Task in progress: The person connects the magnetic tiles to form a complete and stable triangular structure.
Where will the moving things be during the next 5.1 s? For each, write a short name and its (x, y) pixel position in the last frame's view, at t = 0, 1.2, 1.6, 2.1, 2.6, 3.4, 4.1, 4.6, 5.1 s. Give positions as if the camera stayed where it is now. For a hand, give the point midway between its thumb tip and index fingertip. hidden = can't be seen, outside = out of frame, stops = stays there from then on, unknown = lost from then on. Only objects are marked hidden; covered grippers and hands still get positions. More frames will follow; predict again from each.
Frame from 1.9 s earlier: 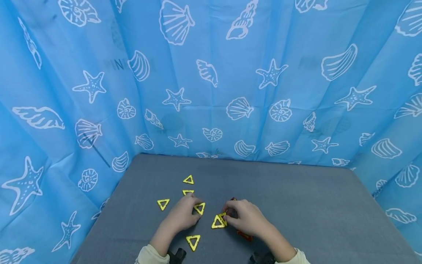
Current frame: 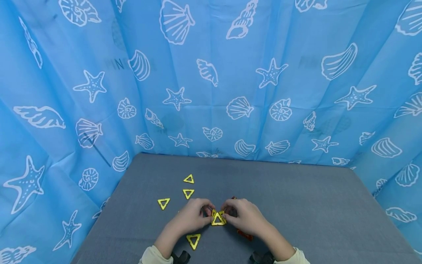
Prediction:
yellow and red triangular magnetic tile: (193, 240) (193, 240) (193, 240) (193, 240) (193, 240) (195, 240) (197, 235) (202, 226) (208, 221)
left hand: (219, 215) (221, 219) (221, 220) (221, 219) (210, 218) (199, 240) (201, 235) (206, 224) (213, 218)

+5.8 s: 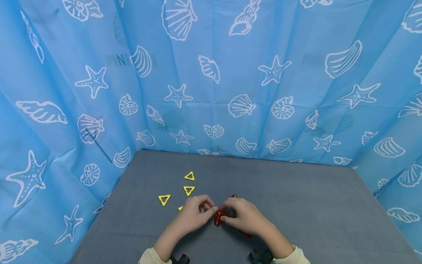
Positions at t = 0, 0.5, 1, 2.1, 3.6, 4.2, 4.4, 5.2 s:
left hand: (220, 209) (216, 207) (205, 201) (188, 195) (185, 206) (184, 208) (183, 208) (188, 208)
right hand: (223, 216) (224, 215) (223, 215) (213, 207) (190, 194) (193, 198) (196, 201) (198, 198)

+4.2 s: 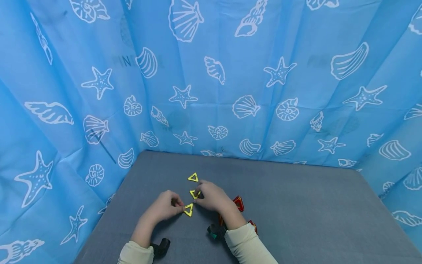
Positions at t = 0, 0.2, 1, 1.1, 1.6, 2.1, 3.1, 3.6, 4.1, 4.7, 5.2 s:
yellow and red triangular magnetic tile: (195, 194) (197, 195) (198, 197) (198, 196) (198, 197) (199, 201) (198, 204) stops
yellow and red triangular magnetic tile: hidden hidden hidden hidden hidden hidden hidden (169, 200) (172, 201) (177, 198) (183, 197)
left hand: (188, 210) (187, 209) (192, 209) (192, 209) (191, 209) (191, 209) (189, 202) (174, 198) (173, 202) (179, 197) (184, 197)

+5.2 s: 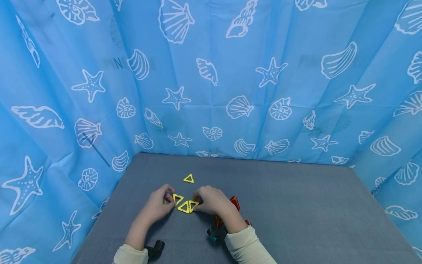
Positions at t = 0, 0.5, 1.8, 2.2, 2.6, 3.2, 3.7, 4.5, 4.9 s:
left hand: (179, 199) (182, 199) (187, 203) (187, 203) (188, 203) (184, 204) (182, 198) (190, 177) (194, 177)

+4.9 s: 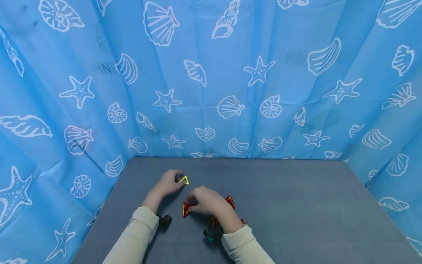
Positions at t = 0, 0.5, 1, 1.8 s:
yellow and red triangular magnetic tile: (184, 180) (184, 184) (175, 197) hidden
left hand: (188, 179) (186, 184) (180, 199) unknown

